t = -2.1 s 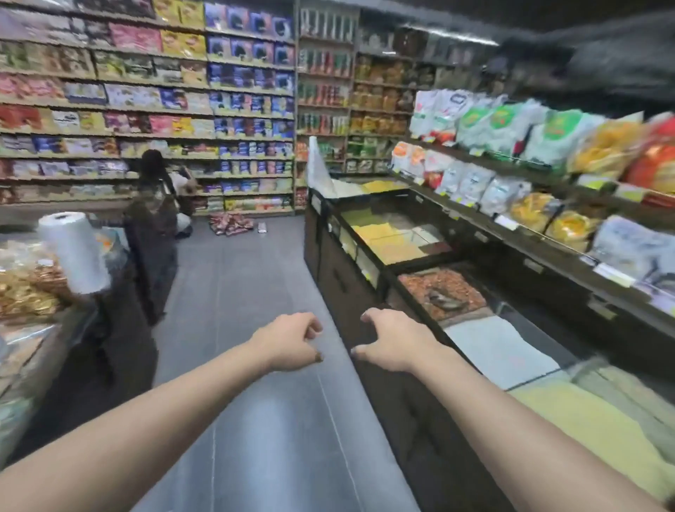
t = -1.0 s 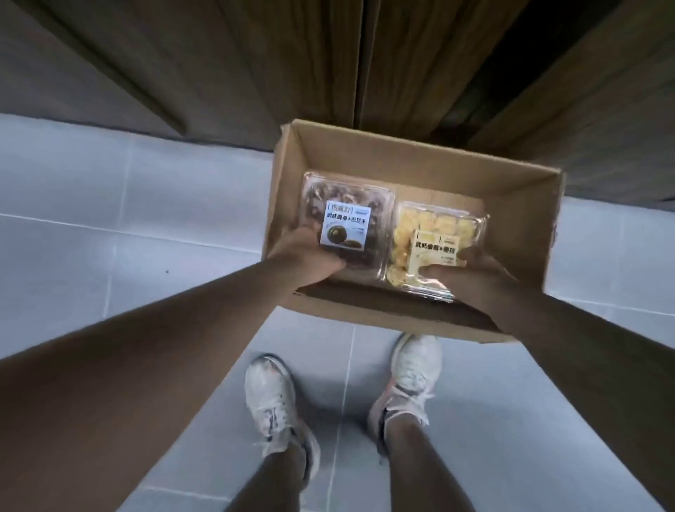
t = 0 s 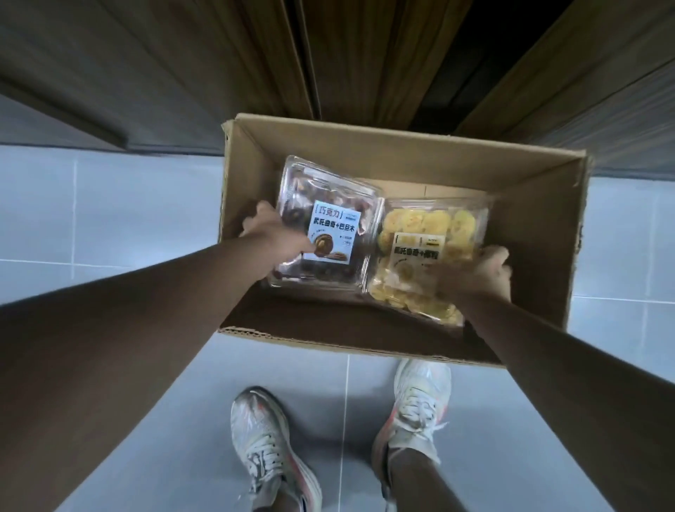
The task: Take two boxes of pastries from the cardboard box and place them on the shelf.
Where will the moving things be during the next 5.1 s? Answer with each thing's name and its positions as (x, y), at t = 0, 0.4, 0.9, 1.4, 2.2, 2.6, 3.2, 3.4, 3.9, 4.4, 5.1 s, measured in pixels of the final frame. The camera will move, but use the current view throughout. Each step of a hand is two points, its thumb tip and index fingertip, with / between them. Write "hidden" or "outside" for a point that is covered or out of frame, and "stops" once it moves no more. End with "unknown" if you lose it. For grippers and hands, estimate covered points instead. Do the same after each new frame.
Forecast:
clear box of chocolate cookies with blue label: (325, 229) (344, 239) hidden hidden hidden hidden hidden hidden hidden hidden hidden
clear box of yellow cookies with yellow label: (427, 259) (407, 256) (610, 247) hidden hidden hidden hidden hidden hidden hidden hidden
left hand: (315, 246)/(274, 212) (343, 248)/(323, 215) (306, 262)/(271, 143) unknown
right hand: (425, 265)/(482, 259) (411, 268)/(435, 252) (621, 291)/outside unknown

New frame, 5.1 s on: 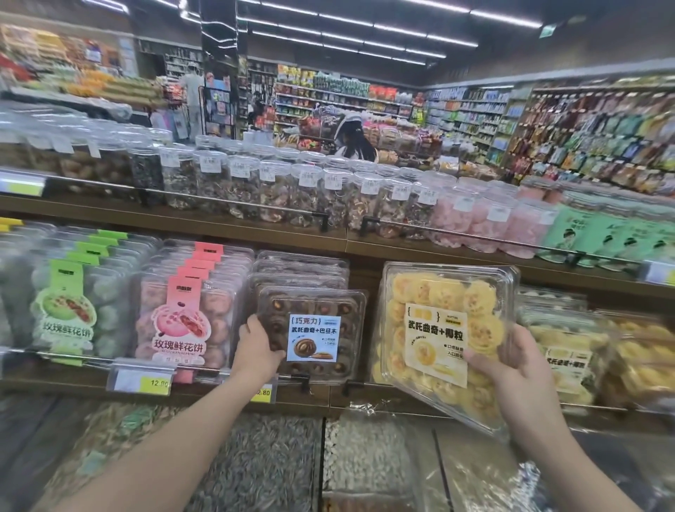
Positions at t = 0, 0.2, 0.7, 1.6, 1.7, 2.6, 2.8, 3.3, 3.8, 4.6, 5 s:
clear box of yellow cookies with yellow label: (445, 342) (450, 345) (471, 350) (439, 327) (437, 338) (436, 349) stops
left hand: (284, 351)/(255, 316) (289, 341)/(252, 299) (401, 353)/(380, 310) (405, 344)/(391, 330) (407, 354)/(391, 339) (305, 313)/(291, 287) (286, 294)/(270, 266) (293, 258)/(269, 246) (297, 266)/(285, 249) (283, 331)/(280, 324) (301, 343)/(300, 324)
right hand: (464, 354)/(479, 322) (471, 355)/(486, 323) (494, 361)/(507, 332) (458, 353)/(475, 329) (456, 365)/(473, 343) (388, 308)/(418, 279) (351, 274)/(382, 257) (336, 263)/(362, 258) (343, 268)/(371, 262) (322, 322)/(326, 322) (371, 330)/(373, 315)

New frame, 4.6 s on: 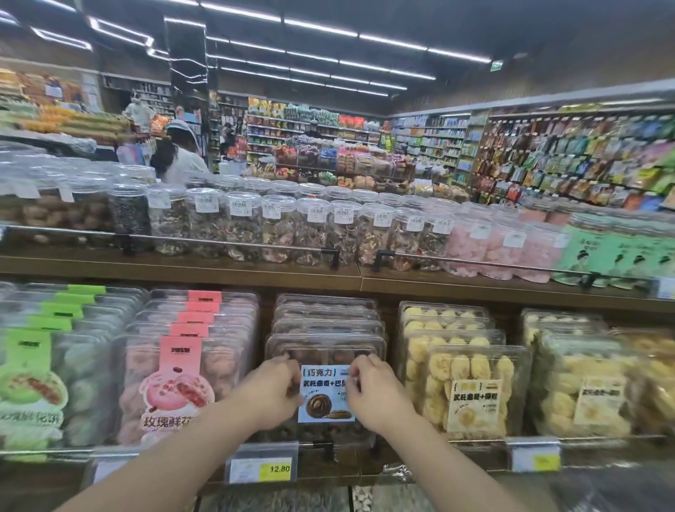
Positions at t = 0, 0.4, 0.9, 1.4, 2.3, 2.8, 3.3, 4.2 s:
left hand: (304, 391)/(299, 383) (328, 406)/(322, 381) (452, 358)/(426, 330) (447, 322)/(398, 300) (457, 389)/(446, 373) (602, 380)/(576, 358) (577, 326)/(515, 309) (606, 389)/(584, 372)
right hand: (347, 375)/(349, 374) (407, 382)/(404, 362) (493, 335)/(496, 319) (478, 318)/(485, 308) (511, 392)/(491, 369) (634, 357)/(630, 340) (608, 319)/(605, 310) (640, 389)/(616, 368)

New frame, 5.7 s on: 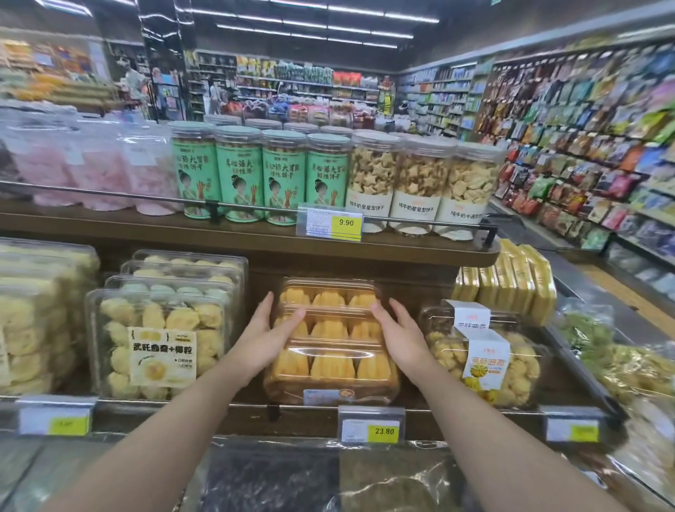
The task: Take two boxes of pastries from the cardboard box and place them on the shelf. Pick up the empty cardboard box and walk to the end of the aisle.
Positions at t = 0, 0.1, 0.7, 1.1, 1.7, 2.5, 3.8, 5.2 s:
left hand: (305, 308)/(273, 290) (298, 310)/(279, 292) (310, 367)/(305, 366) (448, 355)/(450, 339) (458, 366)/(430, 308) (443, 412)/(438, 383) unknown
right hand: (372, 302)/(383, 298) (382, 310)/(385, 308) (372, 372)/(373, 376) (526, 346)/(529, 343) (534, 325)/(533, 318) (517, 390)/(514, 375) unknown

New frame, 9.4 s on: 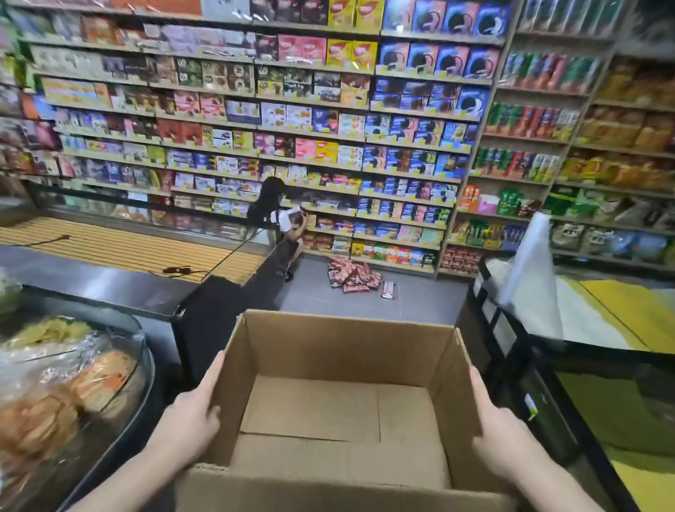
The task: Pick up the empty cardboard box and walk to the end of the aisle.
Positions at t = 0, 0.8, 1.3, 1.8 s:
open brown cardboard box: (346, 420) (344, 247) (340, 276) (330, 311)
left hand: (217, 409)/(221, 345) (298, 261)/(298, 237) (304, 290)/(304, 278) (299, 322)/(299, 313)
right hand: (486, 438)/(478, 362) (387, 275)/(395, 252) (368, 303)/(373, 285) (357, 337)/(363, 320)

